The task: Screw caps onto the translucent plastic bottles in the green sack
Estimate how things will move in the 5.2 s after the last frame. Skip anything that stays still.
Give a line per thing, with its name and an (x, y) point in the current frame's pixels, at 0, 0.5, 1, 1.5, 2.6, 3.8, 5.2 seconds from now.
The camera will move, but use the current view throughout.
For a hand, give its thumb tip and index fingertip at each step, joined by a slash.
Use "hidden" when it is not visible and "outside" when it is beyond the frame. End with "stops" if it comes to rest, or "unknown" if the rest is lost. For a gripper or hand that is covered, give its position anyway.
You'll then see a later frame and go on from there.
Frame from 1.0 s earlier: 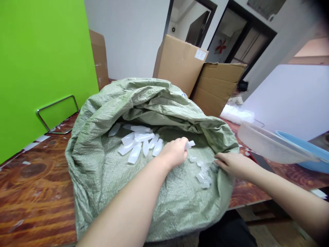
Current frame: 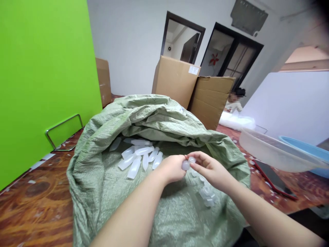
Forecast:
translucent plastic bottle: (186, 165) (189, 172) (182, 184) (185, 164) (170, 150) hidden (170, 154)
small clear bottle cap: (192, 160) (197, 172) (194, 181) (191, 161) (174, 148) hidden (176, 155)
handful of clear bottle caps: (207, 194) (207, 194) (207, 194) (207, 194) (207, 194) (196, 176) (202, 187)
left hand: (187, 171)/(188, 168) (187, 189)/(197, 190) (183, 200)/(189, 205) (190, 177)/(188, 177) (172, 156)/(167, 152) (178, 153)/(174, 145) unknown
right hand: (193, 165)/(189, 158) (200, 175)/(192, 171) (195, 184)/(195, 187) (191, 162)/(189, 160) (200, 176)/(197, 153) (191, 184)/(190, 171) (199, 189)/(197, 185)

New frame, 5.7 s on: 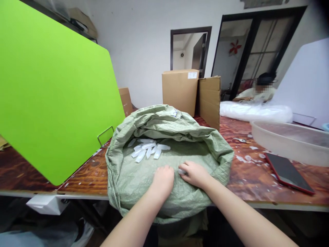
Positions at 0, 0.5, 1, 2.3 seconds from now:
handful of clear bottle caps: (182, 172) (195, 158) (198, 155) (185, 173)
left hand: (171, 173)/(172, 175) (183, 175)/(184, 171) (182, 180)/(186, 175) (179, 167)/(184, 166)
right hand: (182, 174)/(181, 172) (187, 157)/(187, 159) (191, 154)/(193, 156) (191, 155)/(190, 155)

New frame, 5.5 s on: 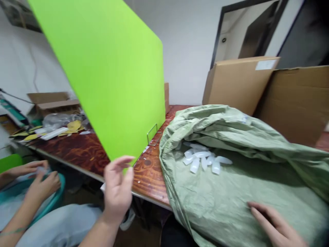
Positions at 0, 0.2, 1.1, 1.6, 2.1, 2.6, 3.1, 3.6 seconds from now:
left hand: (132, 166)/(126, 156) (185, 164)/(187, 158) (178, 127)/(179, 123) (193, 138)/(189, 138) (198, 143)/(201, 146) (210, 172)/(191, 146) (205, 174)/(186, 154) (198, 178)/(187, 158)
right hand: (257, 213)/(250, 208) (252, 199)/(248, 187) (222, 141)/(222, 132) (217, 164)/(211, 142) (203, 162)/(199, 144) (204, 163)/(195, 148) (199, 159)/(195, 154) (239, 163)/(228, 160)

